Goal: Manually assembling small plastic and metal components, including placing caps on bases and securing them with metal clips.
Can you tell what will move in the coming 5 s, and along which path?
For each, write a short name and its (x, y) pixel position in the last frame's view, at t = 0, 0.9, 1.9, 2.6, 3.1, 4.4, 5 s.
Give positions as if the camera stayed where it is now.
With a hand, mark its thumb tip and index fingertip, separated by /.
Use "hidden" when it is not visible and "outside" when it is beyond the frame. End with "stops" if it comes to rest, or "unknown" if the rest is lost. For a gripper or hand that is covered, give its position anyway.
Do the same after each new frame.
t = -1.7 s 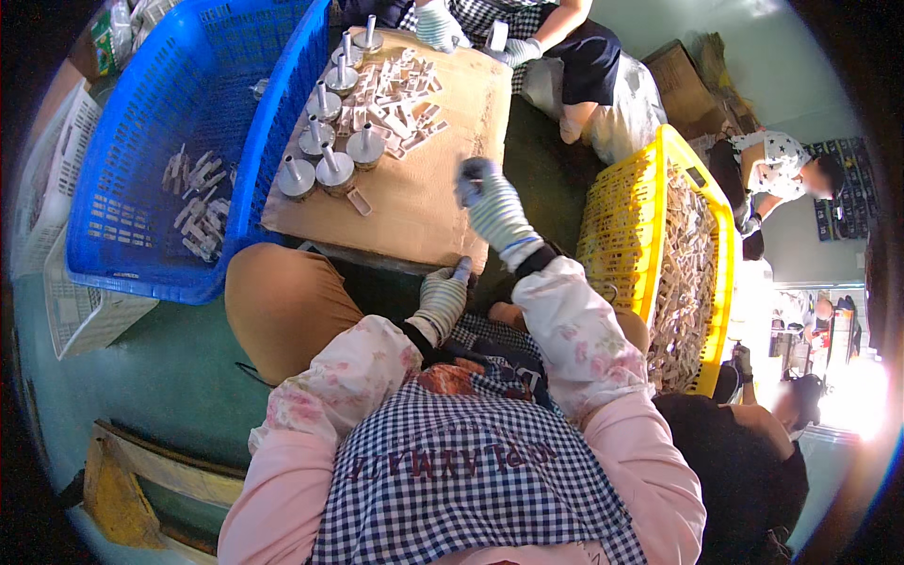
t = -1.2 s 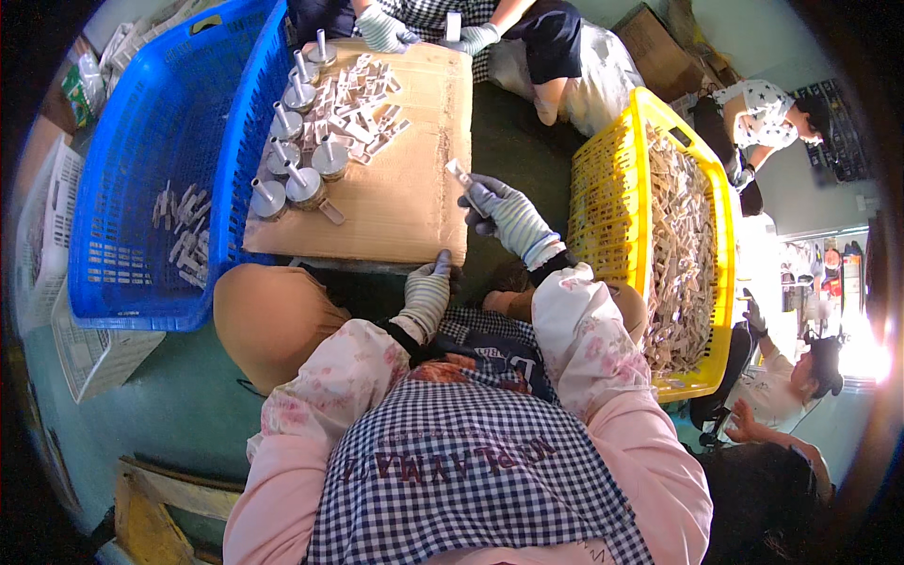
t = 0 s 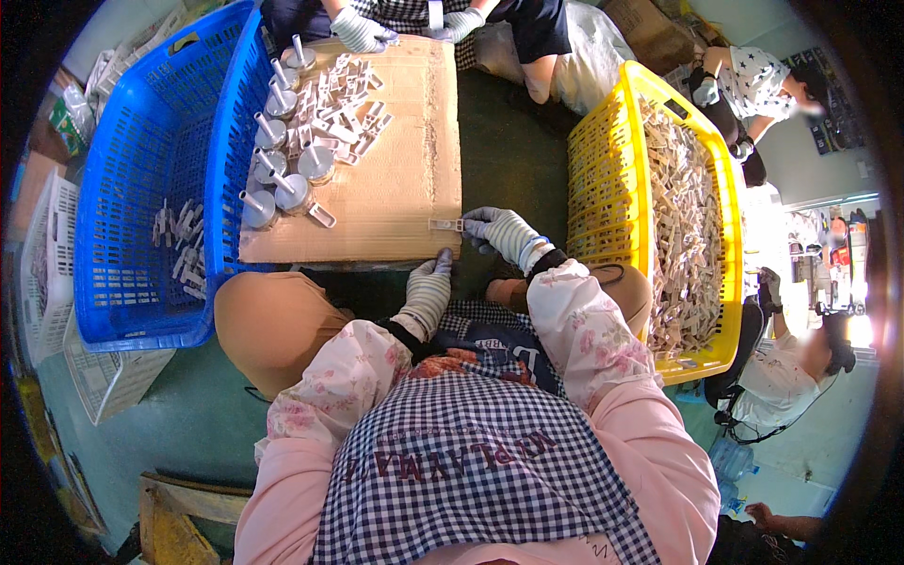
pale plastic clip: (321, 215) (321, 215) (408, 191) (453, 200) (451, 199) (439, 196) (439, 196)
pale plastic clip: hidden hidden hidden hidden hidden (371, 139) (397, 196)
pale plastic clip: hidden hidden hidden hidden hidden (340, 137) (353, 196)
right hand: (462, 224)/(463, 226) (383, 221)/(381, 207) (435, 191)/(437, 186) (470, 198)/(470, 195) (470, 198)/(471, 196) (404, 139)/(394, 116) (405, 185)/(400, 161)

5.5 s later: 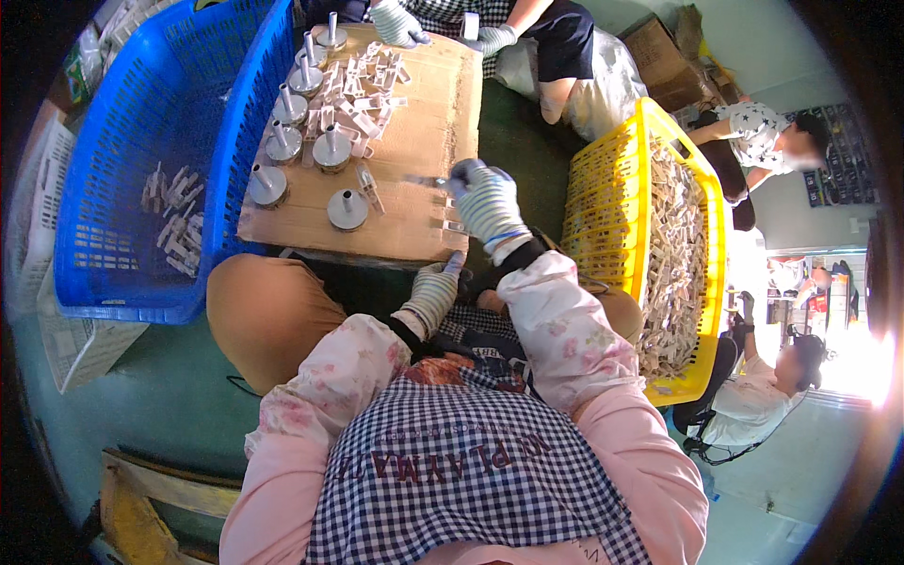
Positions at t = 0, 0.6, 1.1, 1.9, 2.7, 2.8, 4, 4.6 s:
pale plastic clip: (429, 181) (469, 185) (471, 187) (471, 187) (480, 187) stops
pale plastic clip: (371, 189) (371, 189) (371, 189) (371, 189) (371, 189) (371, 189) (488, 147) (477, 161)
left hand: (462, 252)/(467, 270) (460, 252)/(467, 272) (458, 252)/(465, 273) (461, 254)/(469, 275) (440, 266)/(453, 264) (432, 266)/(447, 258) (460, 255)/(465, 271) (457, 255)/(467, 276)
right hand: (455, 181)/(456, 176) (491, 189)/(481, 184) (489, 189)/(480, 183) (492, 192)/(483, 186) (405, 189)/(417, 178) (378, 197)/(391, 194) (492, 136)/(489, 139) (481, 165)/(480, 164)

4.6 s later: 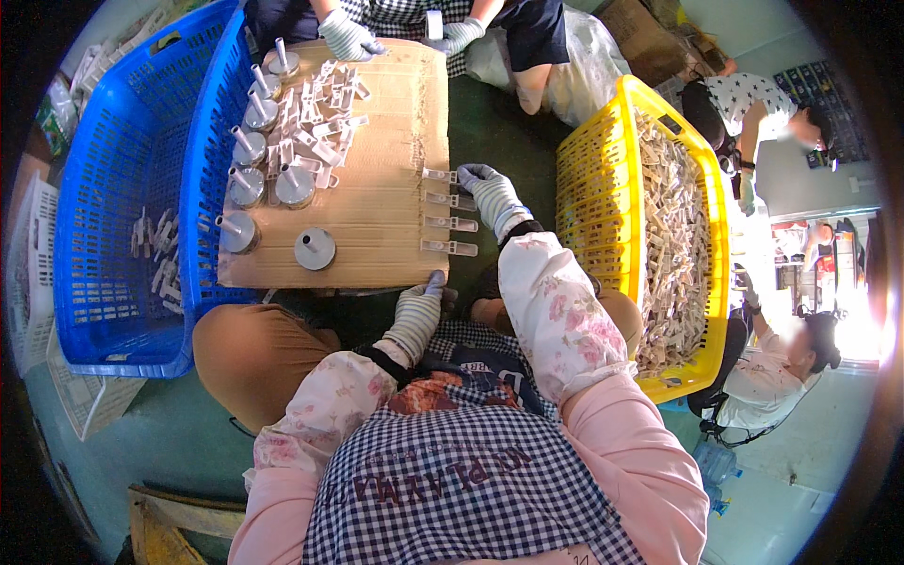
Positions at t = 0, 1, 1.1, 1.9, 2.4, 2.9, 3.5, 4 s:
pale plastic clip: hidden hidden hidden (322, 151) (444, 150) (448, 155) stops
right hand: (456, 172)/(457, 171) (445, 165)/(459, 163) (438, 173)/(465, 158) (359, 164)/(355, 147) (464, 152)/(465, 148) (463, 155)/(461, 151) (440, 154)/(462, 143) (359, 167)/(345, 151)

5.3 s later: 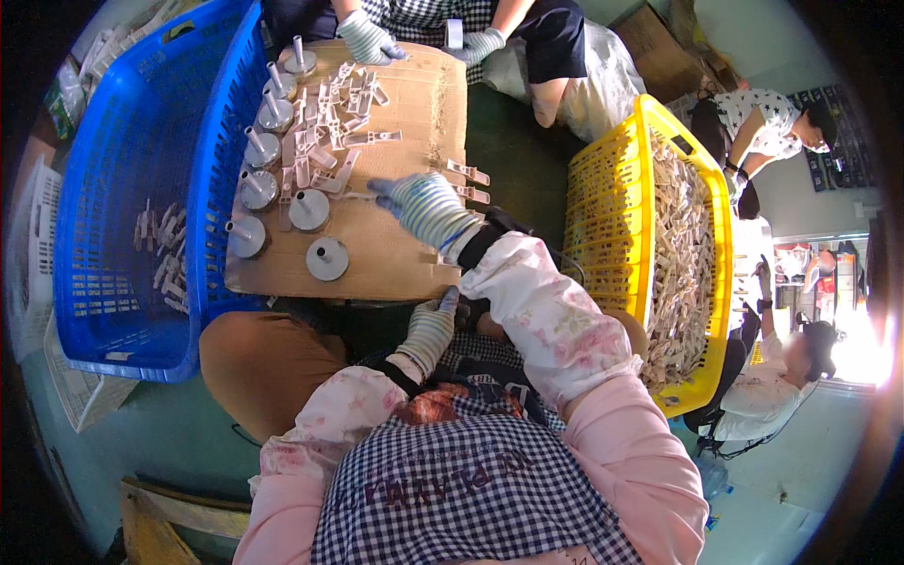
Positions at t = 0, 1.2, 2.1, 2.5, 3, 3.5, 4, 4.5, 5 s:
pale plastic clip: (362, 195) (462, 149) (464, 150) (467, 146) (460, 152) (465, 145) (459, 153) (467, 154) (467, 154)
right hand: (383, 207)/(387, 190) (474, 150)/(471, 148) (476, 143)/(474, 146) (486, 141)/(483, 132) (475, 151)/(472, 148) (481, 145)/(475, 141) (473, 150)/(470, 150) (456, 150)/(490, 128) (325, 294)/(335, 233)

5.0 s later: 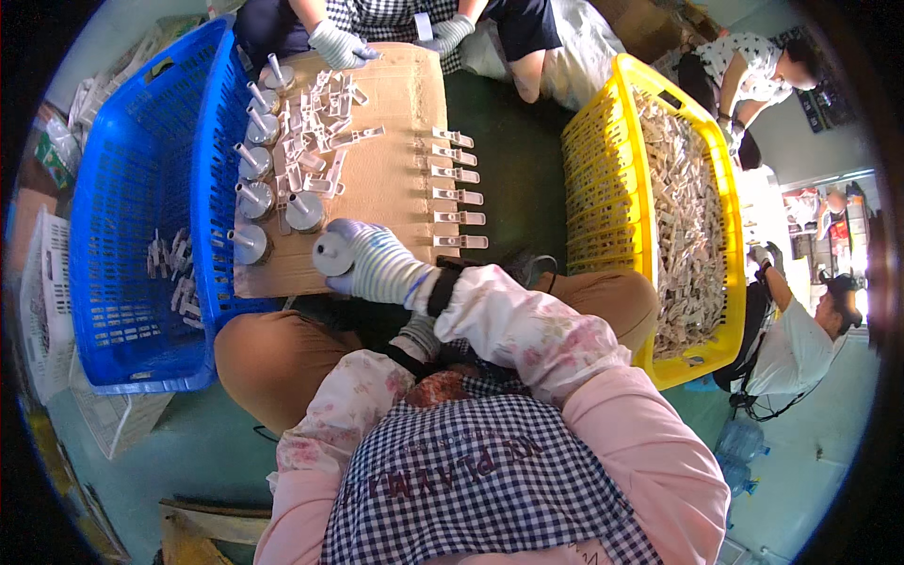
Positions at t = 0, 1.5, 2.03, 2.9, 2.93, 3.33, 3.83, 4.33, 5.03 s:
round metal base with stem: (333, 254) (450, 236) (449, 239) (443, 271) (443, 272) (443, 237) (450, 191) (429, 217) (433, 195)
left hand: (467, 278)/(467, 268) (463, 261)/(474, 282) (465, 260)/(469, 264) (442, 266)/(430, 233) (441, 265)/(431, 232) (440, 215)/(419, 210) (441, 166)/(413, 182) (430, 191)/(404, 203) (424, 165)/(414, 168)
right hand: (332, 287)/(336, 229) (447, 238)/(454, 195) (447, 239)/(444, 212) (434, 234)/(435, 215) (435, 233)/(436, 213) (444, 256)/(456, 204) (459, 214)/(466, 175) (440, 241)/(445, 201) (433, 226)/(445, 171)

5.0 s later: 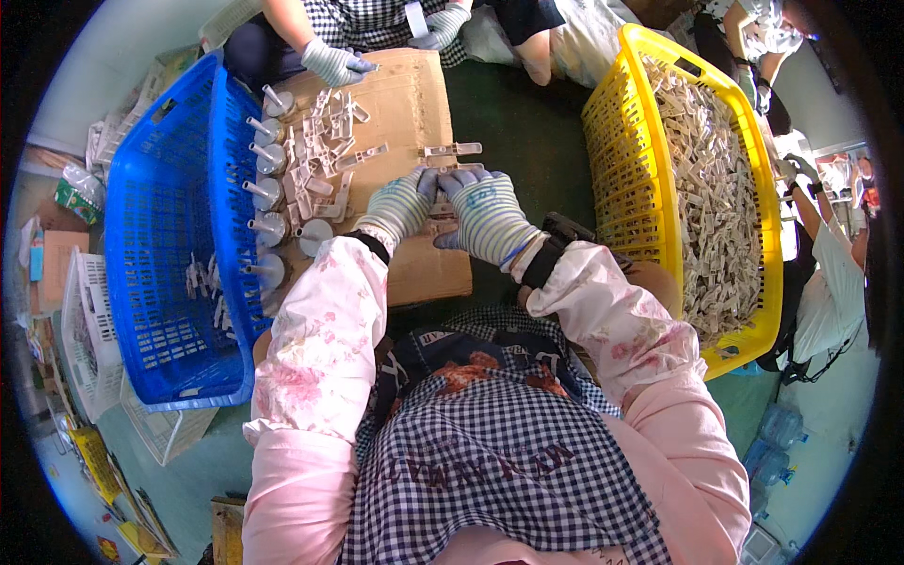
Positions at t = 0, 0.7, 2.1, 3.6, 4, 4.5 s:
round metal base with stem: (441, 202) (443, 170) (425, 116) (449, 215) (454, 177) (451, 140)
left hand: (428, 174)/(422, 175) (432, 154)/(428, 162) (421, 92)/(418, 106) (435, 183)/(429, 188) (445, 165)/(435, 170) (435, 127)/(429, 134)
right hand: (442, 235)/(448, 179) (441, 192)/(450, 156) (443, 135)/(441, 101) (461, 238)/(459, 197) (455, 204)/(456, 159) (448, 148)/(451, 127)

